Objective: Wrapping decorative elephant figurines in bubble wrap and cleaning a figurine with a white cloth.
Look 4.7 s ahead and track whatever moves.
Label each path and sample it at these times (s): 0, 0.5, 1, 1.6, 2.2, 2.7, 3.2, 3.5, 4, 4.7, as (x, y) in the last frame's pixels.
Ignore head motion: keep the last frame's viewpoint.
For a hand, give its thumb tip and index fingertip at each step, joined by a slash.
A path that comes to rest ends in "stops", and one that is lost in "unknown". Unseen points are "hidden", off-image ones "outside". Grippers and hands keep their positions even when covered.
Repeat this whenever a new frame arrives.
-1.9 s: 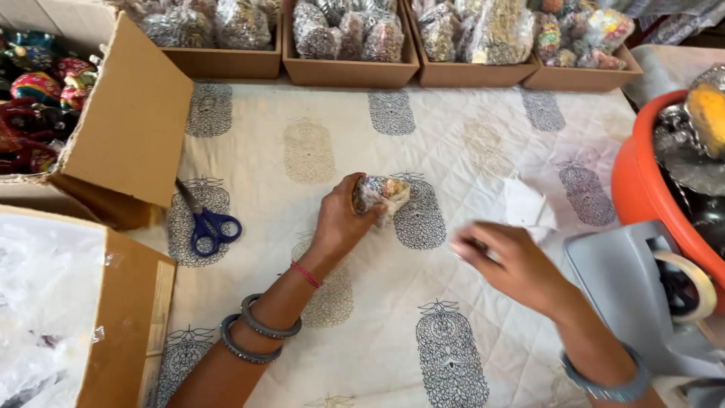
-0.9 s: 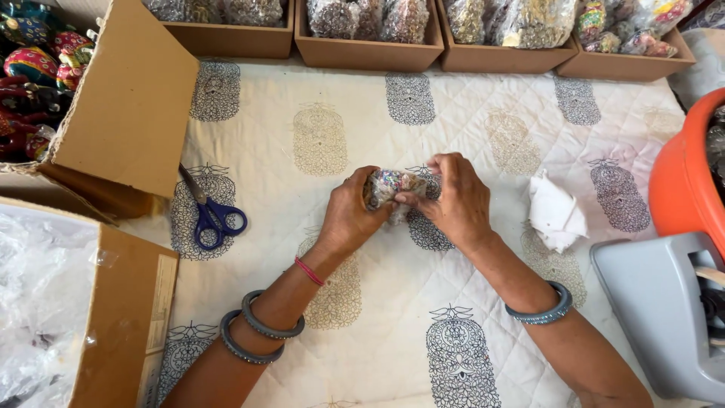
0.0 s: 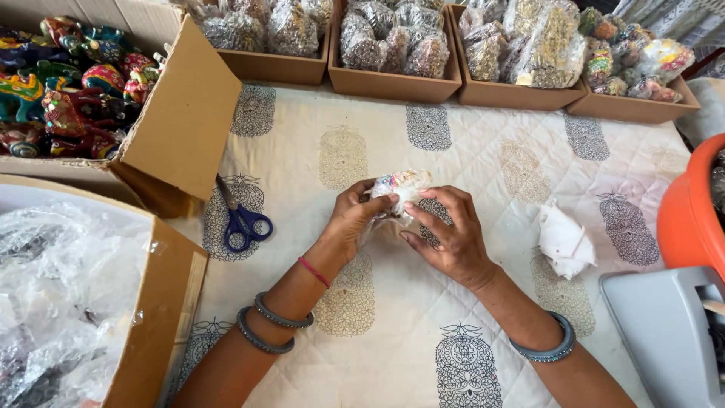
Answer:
bubble-wrapped colorful figurine: (398, 195) (410, 207) (417, 200) (424, 204) (426, 203) (419, 204) (425, 205) (422, 207) (435, 204) (436, 204)
left hand: (392, 197)/(385, 182) (382, 179)/(397, 198) (404, 199)/(403, 191) (413, 200)/(415, 194) (419, 203)/(423, 191) (411, 205)/(425, 188) (414, 204)/(420, 194) (418, 210)/(421, 194) (416, 210)/(419, 190) (411, 212)/(419, 204)
right hand: (404, 235)/(407, 204) (418, 215)/(426, 197) (430, 202)/(438, 192) (438, 200)/(434, 195) (436, 200)/(434, 195) (425, 212)/(426, 205) (439, 206)/(440, 192) (433, 210)/(433, 202) (446, 206)/(449, 177) (435, 212)/(440, 186)

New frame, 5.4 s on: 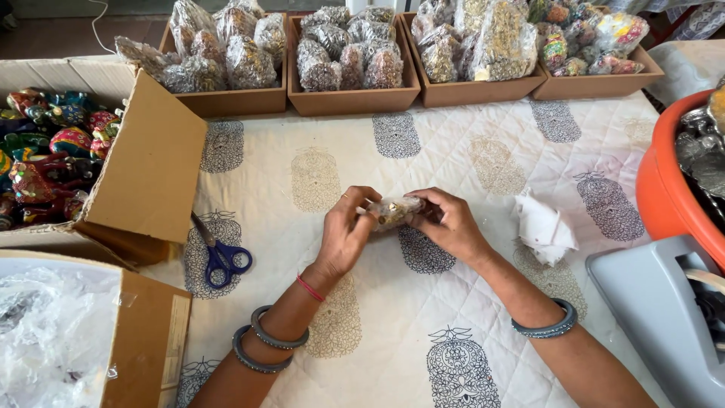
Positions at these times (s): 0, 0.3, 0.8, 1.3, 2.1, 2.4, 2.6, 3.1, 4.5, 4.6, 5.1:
bubble-wrapped colorful figurine: (394, 212) (400, 210) (402, 206) (405, 208) (389, 202) (390, 202) (387, 200) (377, 199) (382, 199) (380, 199) (375, 203)
piece of clear tape: hidden hidden hidden hidden hidden hidden hidden hidden outside outside (583, 307)
left hand: (369, 216)/(380, 207) (387, 222)/(382, 202) (401, 235)/(393, 212) (380, 205)/(375, 184) (385, 212)/(378, 198) (387, 215)/(383, 202) (384, 210)/(383, 205) (371, 205)/(374, 198) (373, 207)/(373, 200) (372, 207)/(373, 201) (367, 208)/(370, 206)
right hand: (408, 219)/(407, 197) (413, 213)/(414, 194) (418, 207)/(414, 178) (421, 208)/(417, 181) (400, 219)/(405, 184) (397, 215)/(406, 184) (412, 210)/(421, 174) (724, 328)/outside outside outside outside

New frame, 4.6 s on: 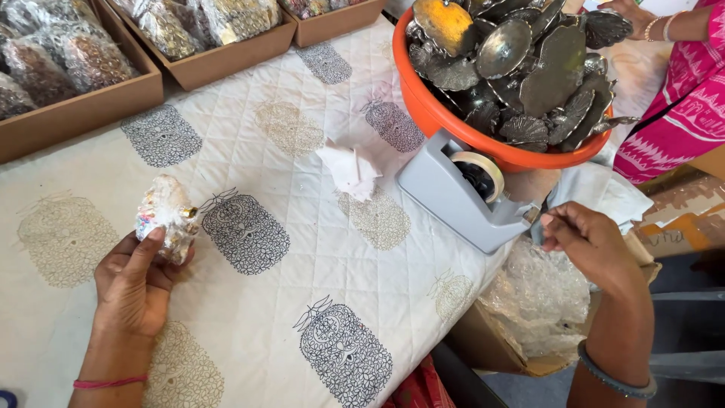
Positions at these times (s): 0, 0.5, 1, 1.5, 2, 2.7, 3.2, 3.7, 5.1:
bubble-wrapped colorful figurine: (167, 218) (113, 245) (64, 245) (25, 245) (32, 248) (37, 247) (43, 247) (34, 249) (32, 245)
piece of clear tape: (539, 215) (396, 215) (190, 215) (154, 212) (160, 214) (162, 216) (156, 214) hidden hidden
left hand: (159, 233)/(162, 223) (150, 238)/(158, 233) (143, 220)/(154, 215) (144, 220)/(148, 211) (147, 221)/(141, 212) (154, 220)/(144, 211) (158, 219)/(148, 211) (128, 220)/(142, 214) (118, 219)/(142, 212)
right hand: (547, 221)/(545, 225) (548, 216)/(549, 217) (192, 218)/(188, 214) (157, 214)/(153, 206) (161, 213)/(168, 199) (162, 215)/(169, 201) (160, 215)/(166, 196) (166, 193)/(179, 165) (171, 193)/(164, 170)

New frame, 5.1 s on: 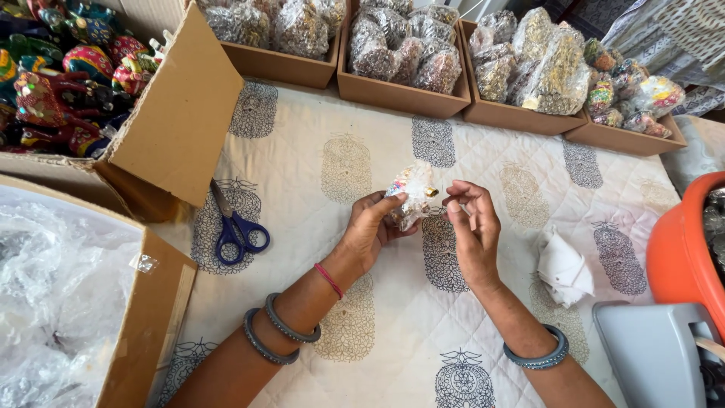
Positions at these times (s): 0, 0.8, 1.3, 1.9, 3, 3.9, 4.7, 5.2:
bubble-wrapped colorful figurine: (413, 194) (458, 207) (447, 205) (467, 204) (663, 89) (695, 100) stops
white cloth: (563, 269) (563, 269) (563, 269) (563, 269) (563, 269) (563, 269) (525, 330) (442, 168)
left hand: (404, 194)/(409, 197) (417, 193)/(414, 180) (431, 221)/(420, 198) (423, 217)/(414, 195) (404, 228)/(400, 220) (407, 225)/(407, 214) (409, 224)/(409, 214) (401, 261)/(412, 234)
right hand: (451, 205)/(454, 185) (463, 201)/(465, 189) (469, 199)/(461, 178) (445, 220)/(448, 191) (661, 104)/(692, 82) (520, 143)/(547, 120) (516, 352)/(521, 322) (443, 191)/(434, 163)

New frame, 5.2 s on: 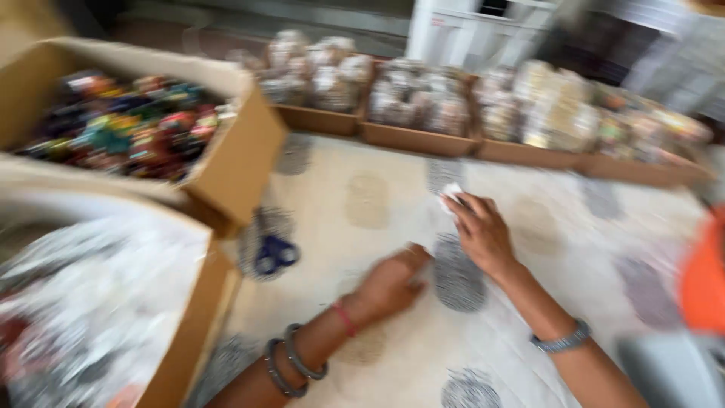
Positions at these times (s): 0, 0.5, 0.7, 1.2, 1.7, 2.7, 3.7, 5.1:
white cloth: (452, 199) (455, 216) (455, 213) (455, 214) (453, 214) (451, 216) (447, 212) (465, 208)
dark elephant figurine with red and orange saddle: hidden (75, 94) (75, 94) (75, 94) (75, 94) (70, 90) (45, 72) (439, 243)
green elephant figurine with yellow saddle: (113, 133) (113, 133) (113, 133) (131, 130) (133, 136) (98, 144) stops
left hand: (421, 284)/(430, 258) (472, 200)/(481, 172) (399, 135)/(382, 129) (121, 133)/(107, 97) (122, 147)/(104, 126) (70, 101)/(62, 63) (57, 108)/(35, 59) (415, 240)/(437, 232)
right hand: (456, 221)/(445, 196) (450, 235)/(446, 210) (451, 237)/(447, 210) (455, 239)/(452, 214) (456, 241)/(454, 216) (459, 251)/(456, 225) (451, 247)/(448, 220) (456, 232)/(450, 211)

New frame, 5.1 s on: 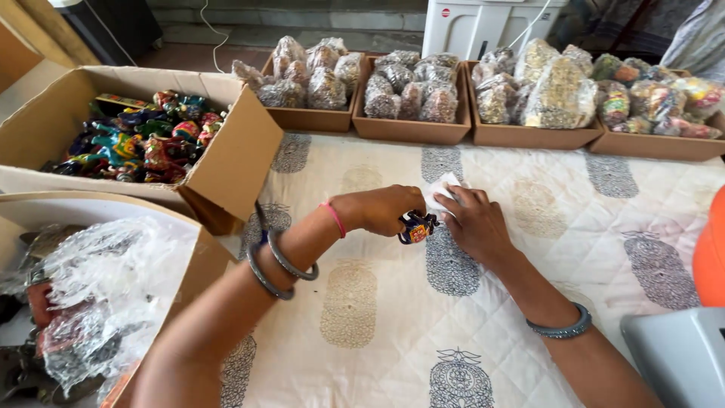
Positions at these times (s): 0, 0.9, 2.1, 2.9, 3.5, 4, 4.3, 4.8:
white cloth: (445, 193) (418, 206) (441, 206) (446, 204) (431, 205) (461, 189) (407, 208) (436, 214)
left hand: (397, 226)/(420, 218) (420, 236)/(405, 209) (415, 238)/(400, 187) (419, 236)/(410, 188) (407, 233)/(410, 213) (410, 230)/(404, 212) (404, 233)/(401, 224) (408, 232)/(401, 210)
right hand: (444, 218)/(437, 197) (423, 217)/(423, 204) (452, 209)/(446, 195) (435, 207)/(453, 206) (426, 206)/(440, 211) (464, 190)/(465, 192) (415, 236)/(402, 211) (445, 220)/(438, 210)

